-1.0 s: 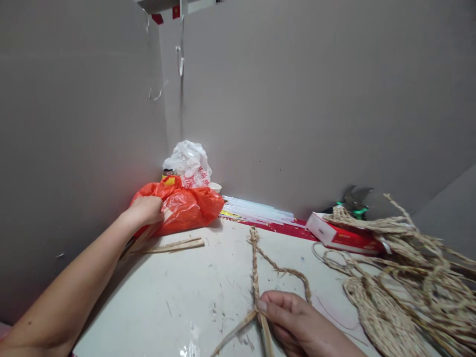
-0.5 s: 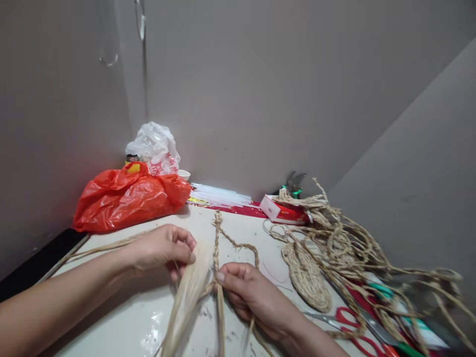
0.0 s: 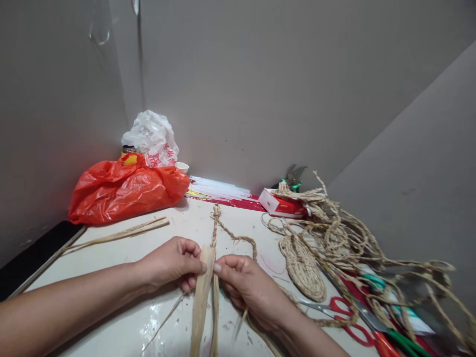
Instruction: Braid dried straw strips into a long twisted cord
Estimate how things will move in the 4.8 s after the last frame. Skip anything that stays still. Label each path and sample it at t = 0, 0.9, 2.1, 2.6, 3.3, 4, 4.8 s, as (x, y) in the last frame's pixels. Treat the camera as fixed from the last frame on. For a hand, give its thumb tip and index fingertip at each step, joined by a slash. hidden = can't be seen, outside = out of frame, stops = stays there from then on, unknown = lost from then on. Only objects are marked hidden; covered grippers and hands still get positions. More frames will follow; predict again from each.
braided straw cord: (214, 236) (214, 239) (214, 244) (212, 242) (212, 242) (211, 243) (209, 246)
wide pale straw strip: (201, 297) (208, 309) hidden (110, 225) stops
long narrow bent straw strip: hidden hidden (207, 329) (205, 330) (174, 323) (153, 321) (156, 333)
right hand: (213, 262)/(218, 277) (207, 271)/(218, 281) (210, 271)/(220, 280) (204, 269)/(218, 280) (210, 264)/(216, 278) (210, 266)/(214, 279) (204, 274)/(212, 289)

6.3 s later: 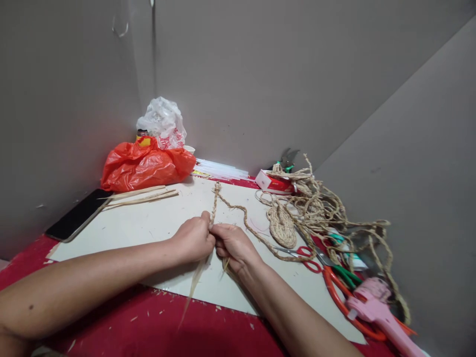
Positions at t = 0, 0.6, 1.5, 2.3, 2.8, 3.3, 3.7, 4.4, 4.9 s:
long narrow bent straw strip: (195, 281) (232, 274) (235, 270) (239, 273) (234, 263) (232, 257) (240, 256) hidden hidden
left hand: (208, 237)/(211, 228) (217, 227)/(216, 233) (216, 226)/(213, 231) (216, 226)/(208, 232) (215, 226)/(209, 231) (217, 224)/(210, 229) (219, 223)/(211, 226) (220, 225)/(212, 232) (215, 227)/(209, 232)
right hand: (209, 227)/(219, 237) (213, 223)/(216, 235) (215, 228)/(215, 241) (220, 229)/(223, 244) (226, 224)/(226, 232) (226, 222)/(227, 225) (217, 223)/(223, 229) (225, 229)/(225, 233) (224, 229)/(226, 234)

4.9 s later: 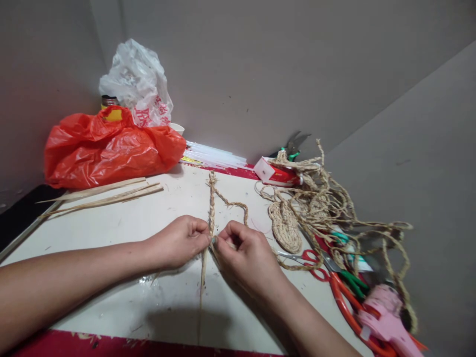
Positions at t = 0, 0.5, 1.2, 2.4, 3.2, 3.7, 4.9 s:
long narrow bent straw strip: hidden hidden (256, 304) (222, 331) stops
left hand: (210, 241)/(202, 249) (205, 242)/(199, 251) (213, 241)/(207, 250) (211, 239)/(211, 242) (216, 241)/(211, 246) (211, 241)/(207, 247) (210, 245)/(214, 250)
right hand: (221, 240)/(223, 247) (216, 242)/(219, 251) (218, 241)/(226, 248) (223, 269)/(231, 274) (230, 254)/(232, 258) (214, 242)/(215, 240) (298, 220)/(300, 216)

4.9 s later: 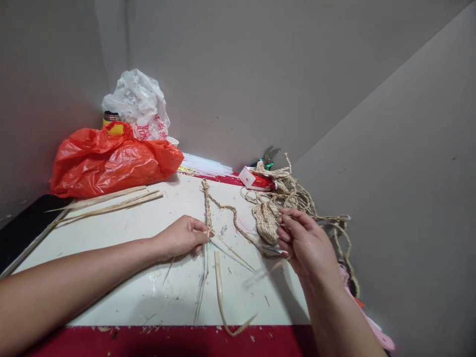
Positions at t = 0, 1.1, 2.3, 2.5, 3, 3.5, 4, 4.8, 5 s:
left hand: (210, 240)/(214, 245) (210, 234)/(207, 239) stops
right hand: (276, 215)/(277, 213) (210, 230)/(218, 238) (212, 234)/(223, 242) (213, 245)/(228, 255) (218, 243)/(230, 254) (245, 230)/(237, 223) (215, 240)/(217, 247) (212, 242)/(208, 244) (220, 237)/(215, 237)

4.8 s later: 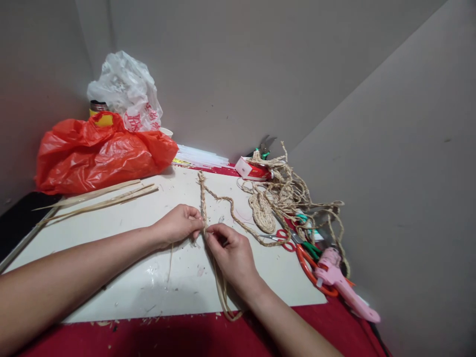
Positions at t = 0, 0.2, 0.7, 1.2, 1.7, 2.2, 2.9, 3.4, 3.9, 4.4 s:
left hand: (208, 225)/(203, 229) (205, 225)/(203, 228) (206, 226)/(203, 229) (207, 226)/(204, 231) (206, 226)/(204, 231) (206, 227)/(203, 224) (208, 226)/(205, 227) (202, 225)/(204, 233) (201, 241)/(206, 237) (203, 220)/(204, 225)
right hand: (210, 234)/(205, 236) (217, 228)/(212, 228) (206, 232)/(204, 234) (208, 231)/(210, 246) (203, 243)/(203, 254) (212, 235)/(217, 246) (203, 222)/(206, 236) (203, 223)/(208, 238) (199, 226)/(213, 241) (203, 227)/(203, 236)

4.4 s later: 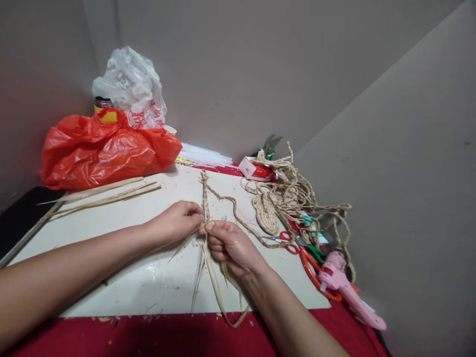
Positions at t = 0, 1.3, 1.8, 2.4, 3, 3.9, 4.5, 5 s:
left hand: (205, 219)/(206, 224) (210, 229)/(204, 239) (212, 228)/(206, 233) (214, 226)/(203, 237) (199, 230)/(194, 239) (209, 219)/(203, 232) (211, 224)/(206, 234) (210, 223)/(205, 232)
right hand: (205, 226)/(205, 235) (209, 232)/(211, 248) (194, 263)/(197, 277) (204, 222)/(205, 242) (201, 227)/(207, 242) (206, 226)/(207, 239) stops

